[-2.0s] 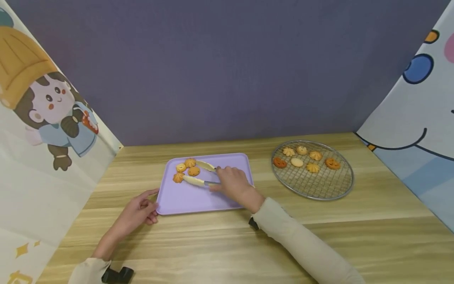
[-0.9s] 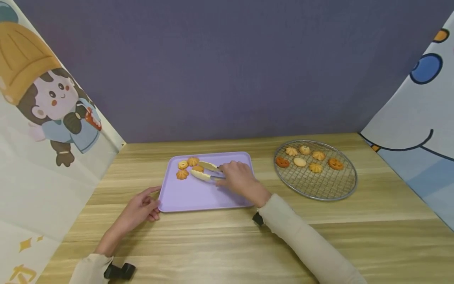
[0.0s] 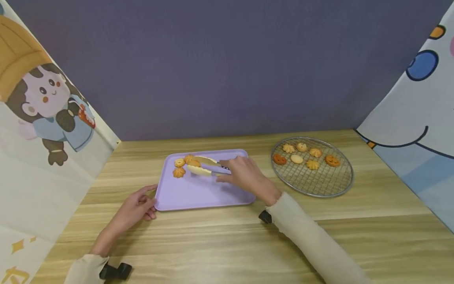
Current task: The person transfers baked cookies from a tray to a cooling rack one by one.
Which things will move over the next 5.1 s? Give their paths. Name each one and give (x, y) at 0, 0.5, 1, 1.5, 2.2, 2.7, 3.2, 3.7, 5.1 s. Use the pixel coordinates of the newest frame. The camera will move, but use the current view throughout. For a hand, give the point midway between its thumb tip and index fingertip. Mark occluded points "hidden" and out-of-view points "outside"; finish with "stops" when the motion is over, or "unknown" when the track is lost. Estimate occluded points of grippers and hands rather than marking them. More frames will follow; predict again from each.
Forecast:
metal tongs with cream tips: (215, 168) (227, 178) (236, 184) (256, 188) (287, 189) (303, 185) (312, 184) (327, 179) (353, 181)
round golden-brown cookie: (194, 164) (204, 173) (210, 180) (229, 181) (260, 177) (276, 171) (285, 169) (303, 165) (331, 169)
right hand: (219, 173) (232, 181) (243, 188) (264, 193) (295, 195) (310, 190) (319, 189) (336, 186) (362, 188)

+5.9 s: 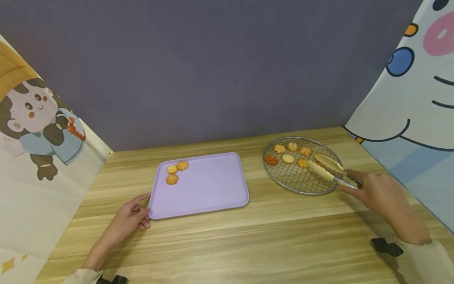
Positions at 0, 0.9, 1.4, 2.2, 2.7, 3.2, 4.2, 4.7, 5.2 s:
metal tongs with cream tips: (338, 175) (302, 179) (267, 185) (219, 187) (202, 190) (189, 188) (189, 185) (192, 184) (193, 186)
right hand: (346, 181) (310, 184) (274, 187) (225, 192) (209, 197) (195, 201) (195, 196) (198, 194) (197, 190)

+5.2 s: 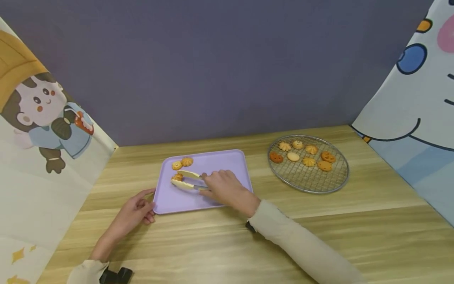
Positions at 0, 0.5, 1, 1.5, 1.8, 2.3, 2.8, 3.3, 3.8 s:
metal tongs with cream tips: (197, 182) (209, 184) (221, 186) (235, 184) (245, 185) (260, 189) (275, 188) (293, 178) (307, 172)
ridged orange swirl cookie: (177, 178) (184, 180) (193, 181) (207, 178) (216, 177) (232, 179) (246, 174) (264, 162) (282, 156)
right hand: (202, 186) (214, 189) (227, 189) (242, 188) (251, 190) (267, 193) (281, 192) (298, 183) (312, 177)

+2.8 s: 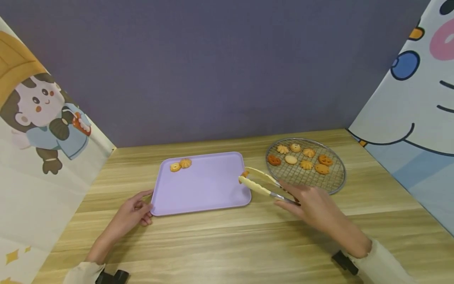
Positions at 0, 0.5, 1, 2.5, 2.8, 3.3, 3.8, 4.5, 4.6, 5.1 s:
metal tongs with cream tips: (273, 189) (291, 180) (305, 174) (314, 187) (313, 186) (309, 183) (290, 187) (253, 178) (248, 177) (221, 173)
ridged orange swirl cookie: (244, 176) (262, 164) (280, 158) (284, 174) stops
right hand: (279, 194) (296, 185) (309, 179) (321, 191) (321, 191) (316, 189) (297, 190) (259, 182) (253, 180) (226, 176)

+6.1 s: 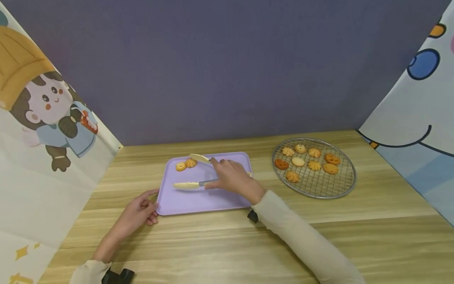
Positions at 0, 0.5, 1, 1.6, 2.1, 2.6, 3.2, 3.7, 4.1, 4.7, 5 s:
metal tongs with cream tips: (205, 174) (207, 176) (210, 173) (210, 173) (209, 171) (210, 170) (218, 180) (229, 181) (241, 182) (256, 186) (263, 187)
ridged golden swirl cookie: (191, 163) (191, 163) (191, 163) (193, 168) (191, 166) (189, 164) (194, 175) (204, 173) (213, 174) (228, 176) (234, 177)
right hand: (209, 175) (211, 177) (215, 178) (215, 181) (215, 179) (213, 176) (222, 184) (233, 185) (245, 186) (261, 191) (269, 192)

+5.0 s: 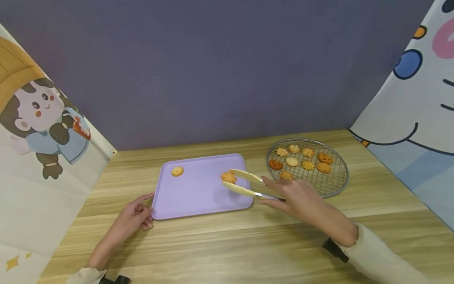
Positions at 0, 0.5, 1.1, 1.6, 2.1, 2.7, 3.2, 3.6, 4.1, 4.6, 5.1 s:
metal tongs with cream tips: (258, 188) (272, 192) (294, 190) (314, 186) (330, 186) (333, 188) (331, 189) (331, 189) (331, 189) (321, 187) (292, 189)
ridged golden swirl cookie: (228, 177) (241, 179) (264, 175) (285, 169) (301, 170) (306, 173) (304, 175) stops
right hand: (264, 192) (277, 195) (299, 196) (319, 192) (337, 191) (339, 193) (338, 194) (338, 194) (338, 194) (327, 191) (299, 194)

